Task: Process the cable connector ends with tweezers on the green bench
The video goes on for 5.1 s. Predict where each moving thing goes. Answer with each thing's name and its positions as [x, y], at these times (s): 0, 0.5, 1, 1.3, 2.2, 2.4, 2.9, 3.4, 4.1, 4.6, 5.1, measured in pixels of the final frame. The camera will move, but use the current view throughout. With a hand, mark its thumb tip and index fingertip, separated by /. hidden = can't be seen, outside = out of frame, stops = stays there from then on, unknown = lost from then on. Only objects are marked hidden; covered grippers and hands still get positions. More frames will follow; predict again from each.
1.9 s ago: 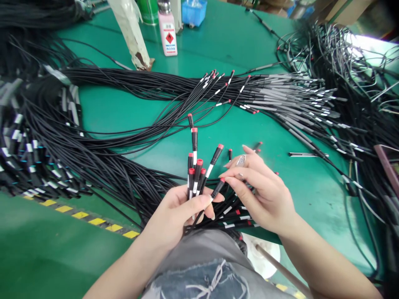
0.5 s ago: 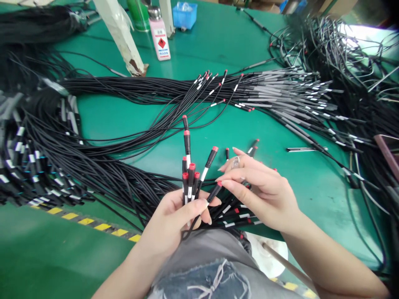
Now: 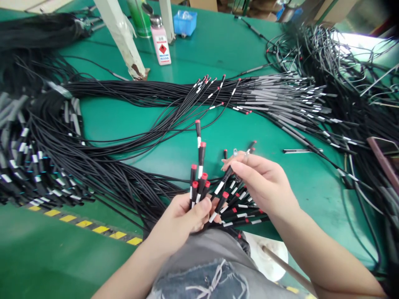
small metal clipper-style tweezers: [237, 156] [224, 171] [220, 187] [219, 189] [242, 164] [240, 163] [238, 164] [238, 165] [236, 163] [230, 163] [230, 163]
small bunch of red-capped black cables: [199, 193] [189, 181] [182, 178] [182, 179] [187, 187] [186, 189] [186, 187] [185, 186] [195, 188] [192, 184] [192, 183]
single red-capped black cable: [221, 203] [211, 178] [204, 174] [205, 175] [216, 188] [218, 190] [217, 190] [214, 188] [218, 189] [215, 191] [215, 191]
left hand: [212, 195]/[219, 208] [217, 193]/[216, 186] [210, 188]/[206, 183] [211, 191]/[205, 184] [220, 205]/[210, 200] [220, 205]/[209, 199] [221, 205]/[209, 200] [221, 200]/[207, 197] [223, 201]/[216, 198] [219, 201]/[208, 199] [223, 202]/[207, 200]
right hand: [231, 163]/[225, 171] [223, 172]/[216, 157] [224, 199]/[226, 181] [221, 199]/[219, 188] [226, 181]/[220, 183] [227, 180]/[221, 186] [227, 181]/[218, 184] [224, 181]/[215, 180] [223, 183]/[219, 186] [223, 182]/[213, 184] [223, 183]/[214, 185]

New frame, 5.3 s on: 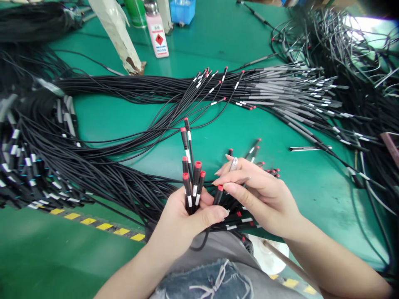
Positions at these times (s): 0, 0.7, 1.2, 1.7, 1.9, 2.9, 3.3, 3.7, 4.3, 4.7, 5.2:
small metal clipper-style tweezers: [234, 166] [236, 165] [235, 164] [240, 162] [235, 176] [233, 173] [225, 188] [229, 174] [348, 161] [248, 146] [223, 186]
small bunch of red-capped black cables: [193, 187] [195, 190] [196, 188] [192, 189] [187, 187] [185, 184] [185, 183] [192, 186] hidden [181, 154] [153, 159]
single red-capped black cable: [218, 196] [218, 194] [219, 193] [223, 188] [215, 183] [205, 179] [204, 180] [228, 187] [381, 137] hidden hidden
left hand: [227, 208]/[209, 204] [217, 196]/[226, 209] [218, 194]/[226, 209] [226, 208]/[222, 197] [223, 204]/[218, 194] [211, 194]/[218, 188] [210, 193]/[217, 191] [218, 193]/[218, 200] [15, 113]/[33, 134] [231, 174]/[226, 169] [199, 175]/[202, 176]
right hand: [226, 187]/[216, 189] [228, 183]/[219, 191] [226, 185]/[218, 188] [231, 175]/[225, 181] [235, 172]/[222, 163] [232, 184]/[239, 162] [228, 201]/[235, 179] [223, 189]/[217, 194] outside/[356, 138] [245, 163]/[260, 188] [183, 210]/[225, 200]

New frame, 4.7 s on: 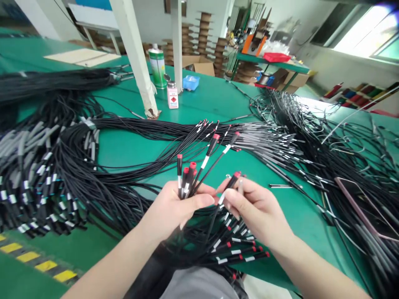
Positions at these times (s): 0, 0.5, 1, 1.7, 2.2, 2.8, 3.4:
small metal clipper-style tweezers: [229, 181] [214, 206] [210, 199] [212, 204] stops
small bunch of red-capped black cables: [188, 183] [171, 185] [170, 184] [170, 188] [171, 189] [175, 190] [176, 190]
left hand: [219, 198]/[217, 196] [200, 196]/[201, 199] [197, 189]/[199, 191] [196, 192]/[195, 198] [196, 195]/[198, 198] [199, 198]/[201, 202] [200, 198]/[201, 204]
right hand: [227, 191]/[239, 210] [189, 219]/[216, 219] [196, 201]/[211, 219] [192, 206]/[207, 219] [190, 210]/[208, 219] [188, 214]/[211, 218] [188, 212]/[213, 217]

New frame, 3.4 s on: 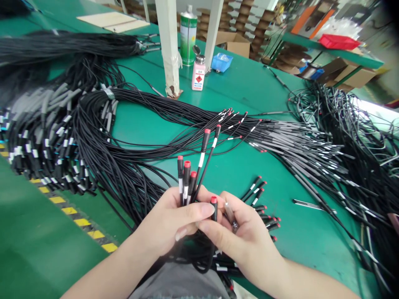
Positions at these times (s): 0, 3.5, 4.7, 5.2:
small metal clipper-style tweezers: [230, 216] [143, 154] [145, 150] [148, 151]
single red-capped black cable: hidden hidden [140, 187] [117, 158]
left hand: [218, 205]/[216, 211] [143, 150]/[149, 155] [140, 172]/[134, 176] [131, 158]/[133, 160]
right hand: [199, 218]/[228, 229] [103, 149]/[130, 154] [123, 149]/[150, 163] [128, 147]/[150, 161]

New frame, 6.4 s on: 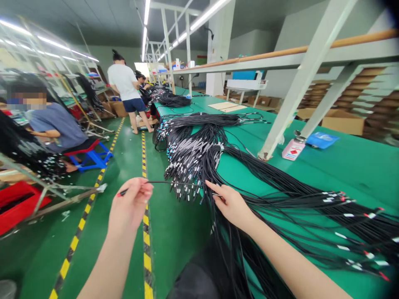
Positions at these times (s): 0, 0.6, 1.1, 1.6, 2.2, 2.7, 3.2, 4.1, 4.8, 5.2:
small metal clipper-style tweezers: [250, 216] [285, 259] [303, 298] outside [395, 288] [373, 293] [349, 297] [358, 292] [344, 293] [341, 294]
small bunch of red-capped black cables: [349, 245] [349, 245] [359, 248] [359, 253] [356, 280] [317, 244] [286, 242] [281, 243] [280, 245] [281, 246]
left hand: [143, 181]/[143, 185] [162, 206]/[157, 201] [286, 256]/[308, 246] [313, 253]/[303, 243] outside/[313, 280] [360, 280]/[341, 294] [329, 273]/[320, 275] [330, 282]/[313, 276] [321, 276]/[311, 276] [326, 280]/[315, 281]
right hand: [218, 196]/[205, 183] [287, 259]/[269, 239] outside outside [383, 265]/[341, 250] unknown

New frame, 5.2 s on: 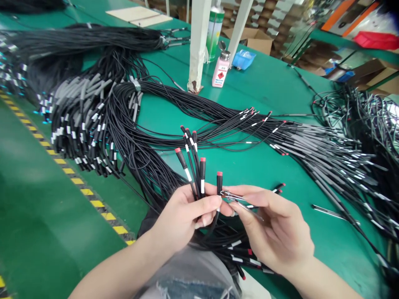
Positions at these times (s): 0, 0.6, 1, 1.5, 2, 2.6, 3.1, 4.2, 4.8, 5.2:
small metal clipper-style tweezers: [237, 200] [235, 200] [241, 193] [251, 172] [249, 178] [237, 199] [240, 197] [249, 181] [247, 183] [242, 191]
small bunch of red-capped black cables: [197, 182] [198, 179] [201, 179] [220, 184] [198, 184] [194, 184] [196, 183] [223, 182] [209, 177] [202, 176]
left hand: [226, 197]/[220, 200] [225, 193]/[214, 192] [231, 194]/[220, 192] [234, 202]/[240, 213] [230, 199]/[225, 191] [228, 199]/[221, 192] [225, 195]/[224, 195] [239, 205]/[232, 223] [230, 198]/[224, 192] [223, 192]/[220, 189]
right hand: [236, 208]/[243, 202] [231, 209]/[241, 198] [237, 199]/[246, 193] [240, 173]/[239, 187] [247, 184]/[252, 164] [234, 207]/[241, 200] [235, 207]/[254, 195] [235, 189]/[237, 200] [230, 186]/[231, 197] [238, 202]/[255, 182]

